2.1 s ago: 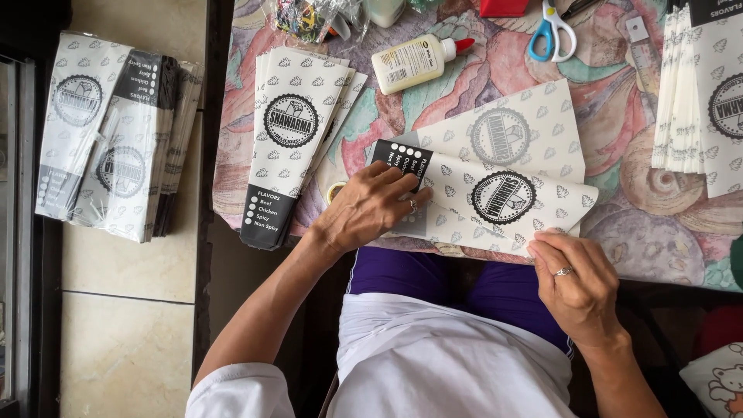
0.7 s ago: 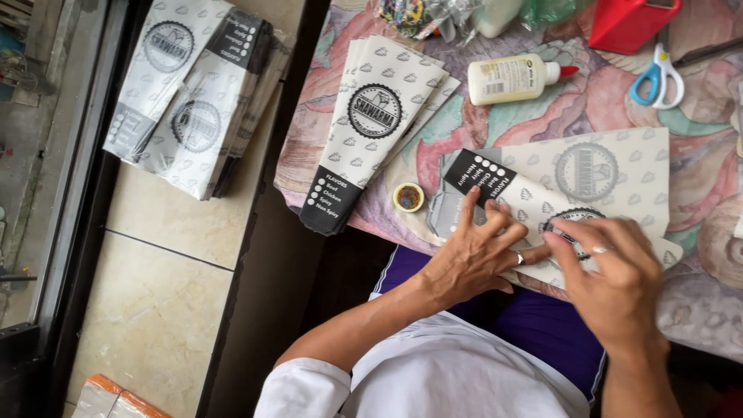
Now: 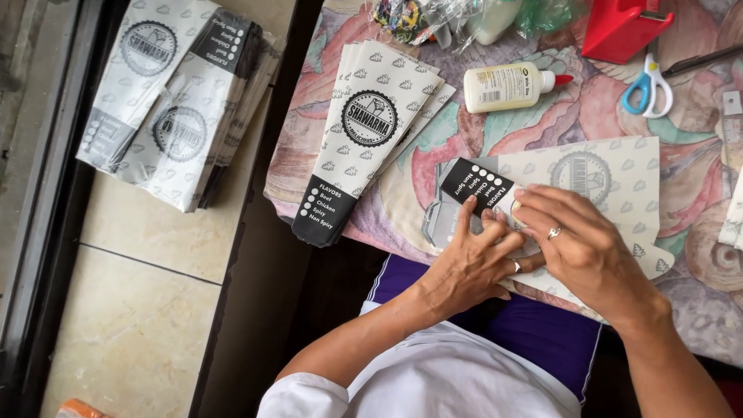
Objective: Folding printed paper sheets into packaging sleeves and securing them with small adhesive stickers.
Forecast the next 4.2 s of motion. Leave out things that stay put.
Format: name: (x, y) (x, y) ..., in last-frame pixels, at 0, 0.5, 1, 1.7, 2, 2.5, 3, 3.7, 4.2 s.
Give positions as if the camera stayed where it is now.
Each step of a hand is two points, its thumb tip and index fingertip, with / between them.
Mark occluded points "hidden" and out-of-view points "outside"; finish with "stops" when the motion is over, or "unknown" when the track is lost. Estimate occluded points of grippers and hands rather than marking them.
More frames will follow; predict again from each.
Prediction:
small yellow tape roll: (439, 187) (466, 172) (607, 225) (465, 180) (662, 241) (446, 161) (631, 228) (571, 202) (536, 197)
bunch of folded printed sheets: (546, 226) (556, 232) (548, 231) (563, 239) (547, 235) (548, 244) (542, 232) stops
left hand: (508, 299)/(520, 260) (504, 292)/(527, 258) (509, 287)/(559, 254) (507, 296)/(551, 255) (509, 298)/(557, 253) (503, 294)/(545, 256) (505, 293)/(556, 255) stops
right hand: (530, 225)/(514, 213) (465, 182)/(459, 165) (602, 247)/(604, 225) (475, 193)/(472, 176) (651, 259)/(661, 239) (445, 176)/(448, 166) (621, 246)/(625, 233) (562, 217)/(567, 203) (538, 211)/(537, 200)

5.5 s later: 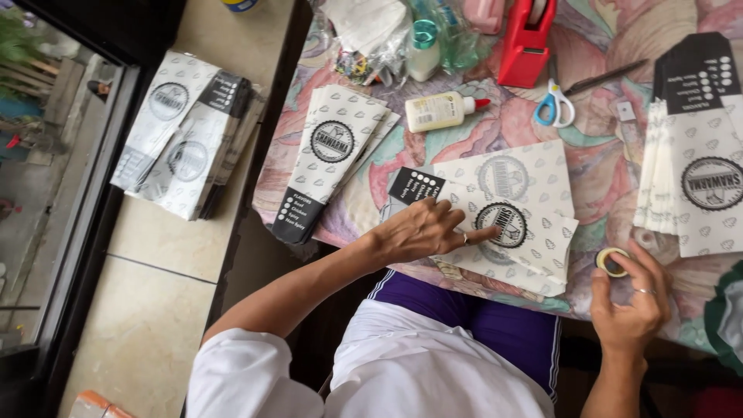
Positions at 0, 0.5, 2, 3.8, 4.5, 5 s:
bunch of folded printed sheets: (485, 221) (505, 191) (499, 201) (638, 241) (628, 254) (628, 254)
left hand: (447, 216)/(495, 223) (462, 214)/(459, 213) (467, 206)/(456, 200) (461, 207)/(464, 193) (469, 255)/(467, 227) (434, 248)/(436, 222)
right hand: (605, 265)/(615, 255) (595, 249)/(603, 244) (482, 205)/(484, 195) (683, 266)/(690, 265) (470, 260)/(482, 230) (546, 263)/(560, 238)

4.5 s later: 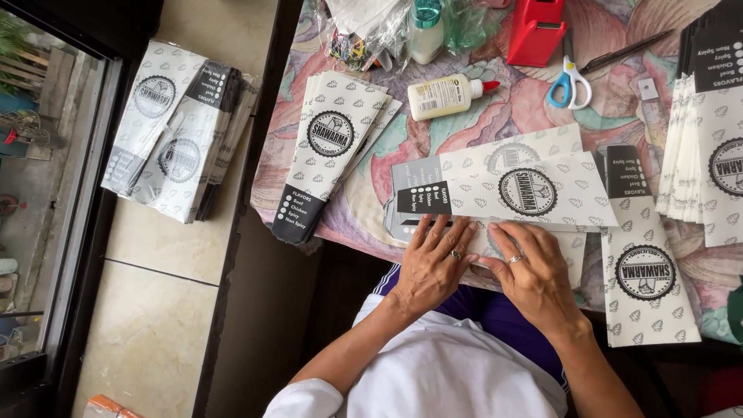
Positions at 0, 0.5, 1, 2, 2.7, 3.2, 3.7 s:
bunch of folded printed sheets: (644, 255) (644, 255) (644, 255) (641, 212) (606, 232) (579, 252) (534, 244)
left hand: (478, 254)/(475, 225) (441, 247)/(442, 220) (417, 241)/(419, 214) (434, 225)/(457, 213) (503, 208)/(507, 181) (484, 260)/(496, 244) (484, 209)/(481, 206)
right hand: (479, 258)/(490, 227) (560, 261)/(574, 233) (543, 262)/(560, 239) (643, 261)/(644, 252) (628, 230)/(626, 232) (582, 250)/(575, 256) (554, 251)/(573, 225)

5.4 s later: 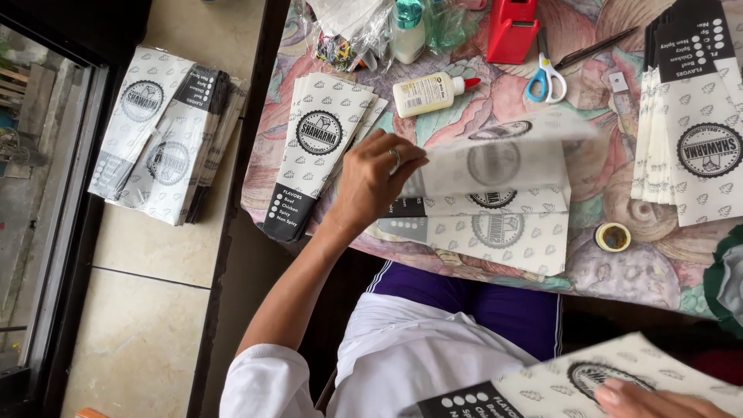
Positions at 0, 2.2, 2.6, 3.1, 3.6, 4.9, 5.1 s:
bunch of folded printed sheets: (575, 385) (614, 286) (540, 248) (504, 262) (560, 325) (567, 263) (551, 245)
printed shawarma sleeve sheet: (488, 157) (488, 178) (488, 178) (488, 178) hidden hidden hidden
left hand: (427, 158)/(422, 157) (560, 257)/(570, 212) (525, 252)/(510, 249) (500, 245)/(492, 239) (442, 138)/(439, 140) (515, 280)/(483, 281) (509, 260)/(504, 255)
right hand: outside/(604, 390) (622, 399)/(672, 303) (554, 247)/(562, 243) (528, 246)/(535, 226) (567, 358)/(549, 350) (577, 268)/(562, 292) (562, 260)/(561, 257)

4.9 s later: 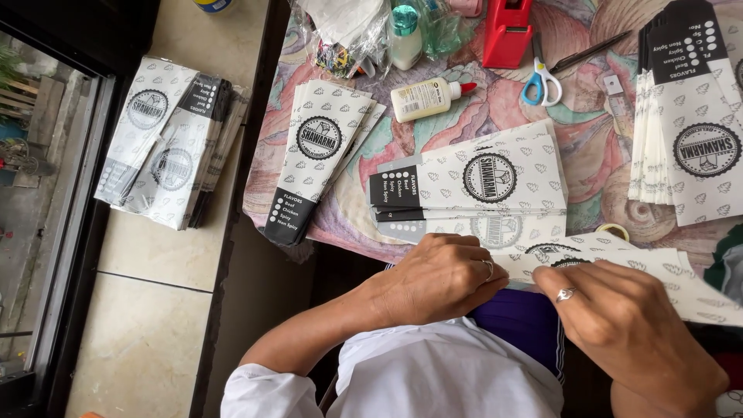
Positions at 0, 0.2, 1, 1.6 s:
bunch of folded printed sheets: (557, 261) (541, 244) (518, 244) (567, 343)
left hand: (506, 280)/(477, 281) (501, 259)/(496, 255) (494, 259)/(486, 248) (426, 134)/(432, 146)
right hand: (567, 266)/(553, 290) (551, 258)/(550, 254) (523, 240)/(536, 243) (577, 384)/(575, 388)

